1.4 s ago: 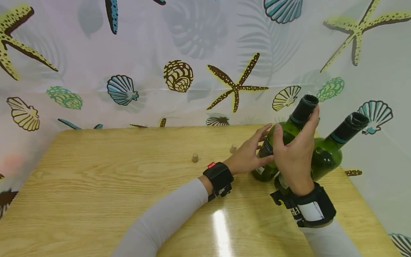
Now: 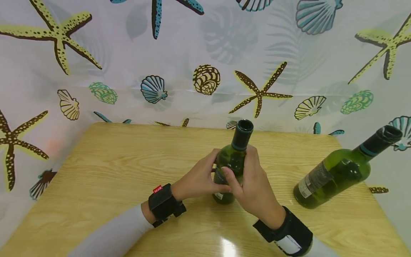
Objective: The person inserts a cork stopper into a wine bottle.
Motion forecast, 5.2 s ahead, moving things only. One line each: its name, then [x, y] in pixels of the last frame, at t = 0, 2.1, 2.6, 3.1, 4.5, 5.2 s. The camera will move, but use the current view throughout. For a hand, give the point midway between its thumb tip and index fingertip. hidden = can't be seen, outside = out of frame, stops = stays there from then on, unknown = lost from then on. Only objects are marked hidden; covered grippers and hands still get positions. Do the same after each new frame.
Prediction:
green wine bottle: [231, 163] [216, 179] [220, 181] [226, 180] [231, 181] [231, 180]
small tan cork stopper: hidden hidden [237, 130] [251, 115] [245, 138] [247, 135]
left hand: [232, 169] [218, 183] [222, 184] [227, 182] [227, 190] [226, 191]

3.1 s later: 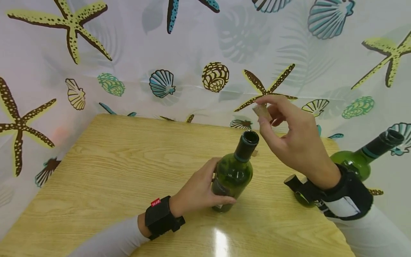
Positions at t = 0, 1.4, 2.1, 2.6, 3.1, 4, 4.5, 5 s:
small tan cork stopper: [262, 113] [257, 135] [259, 133] stops
left hand: [233, 177] [231, 185] [231, 186] [233, 184] [233, 185] [234, 180] [233, 184] [234, 184]
right hand: [258, 112] [251, 135] [257, 137] [257, 136] [255, 134] [256, 136] stops

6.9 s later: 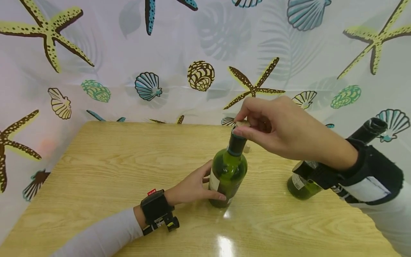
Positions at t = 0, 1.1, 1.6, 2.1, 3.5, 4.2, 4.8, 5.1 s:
green wine bottle: [229, 171] [229, 170] [223, 154] [215, 135] [209, 121] stops
green wine bottle: [307, 182] [307, 182] [307, 182] [307, 182] [307, 182] [307, 182] [329, 164] [307, 165]
small tan cork stopper: [242, 126] [241, 125] [232, 109] [221, 88] [213, 74] stops
left hand: [227, 175] [227, 166] [220, 151] [213, 131] [232, 125] [313, 152] [310, 163] [289, 164]
right hand: [237, 131] [233, 164] [226, 149] [219, 128] [270, 119] [350, 152] [324, 150] [303, 152]

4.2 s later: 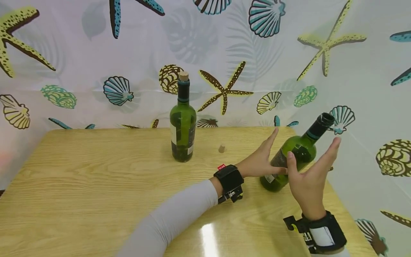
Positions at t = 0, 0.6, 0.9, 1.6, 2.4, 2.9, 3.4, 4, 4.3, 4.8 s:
green wine bottle: [295, 155] [287, 156] [268, 157] [214, 165] [176, 177] [175, 180] [171, 185] [168, 188] [170, 188] [174, 186]
small tan cork stopper: [222, 148] [222, 148] [222, 148] [222, 148] [222, 148] [222, 148] [222, 148] [211, 146] [204, 144] [192, 122]
left hand: [279, 147] [277, 158] [259, 160] [215, 162] [181, 175] [180, 177] [176, 180] stops
right hand: [308, 145] [288, 144] [269, 147] [217, 157] [178, 170] [195, 165] [215, 146] [215, 149] [200, 145] [192, 124]

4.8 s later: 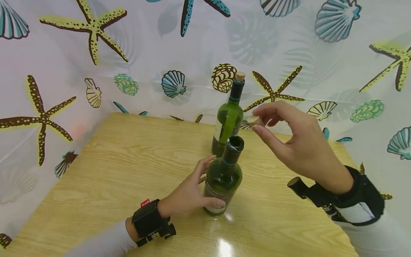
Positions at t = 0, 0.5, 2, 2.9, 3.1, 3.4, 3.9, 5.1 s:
green wine bottle: [223, 179] [223, 180] [226, 183] [229, 185] [229, 184] [228, 185] [228, 184] [231, 180]
small tan cork stopper: [254, 121] [244, 130] [245, 140] [248, 143] [248, 143] [250, 140] [250, 139] [253, 134]
left hand: [221, 176] [220, 192] [225, 187] [227, 189] [228, 188] [229, 188] [227, 185] [230, 184]
right hand: [252, 123] [242, 127] [241, 142] [244, 144] [244, 143] [243, 141] [244, 144] [248, 139]

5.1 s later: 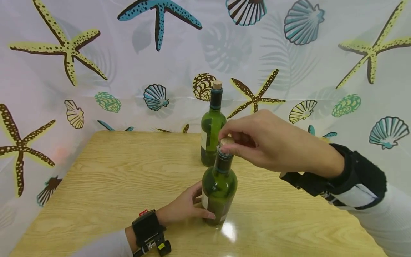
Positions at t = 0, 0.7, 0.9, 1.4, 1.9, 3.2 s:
left hand: [218, 192] [219, 188] [220, 186] [220, 187] [216, 178] unknown
right hand: [223, 148] [225, 147] [226, 146] [225, 145] [225, 168] unknown

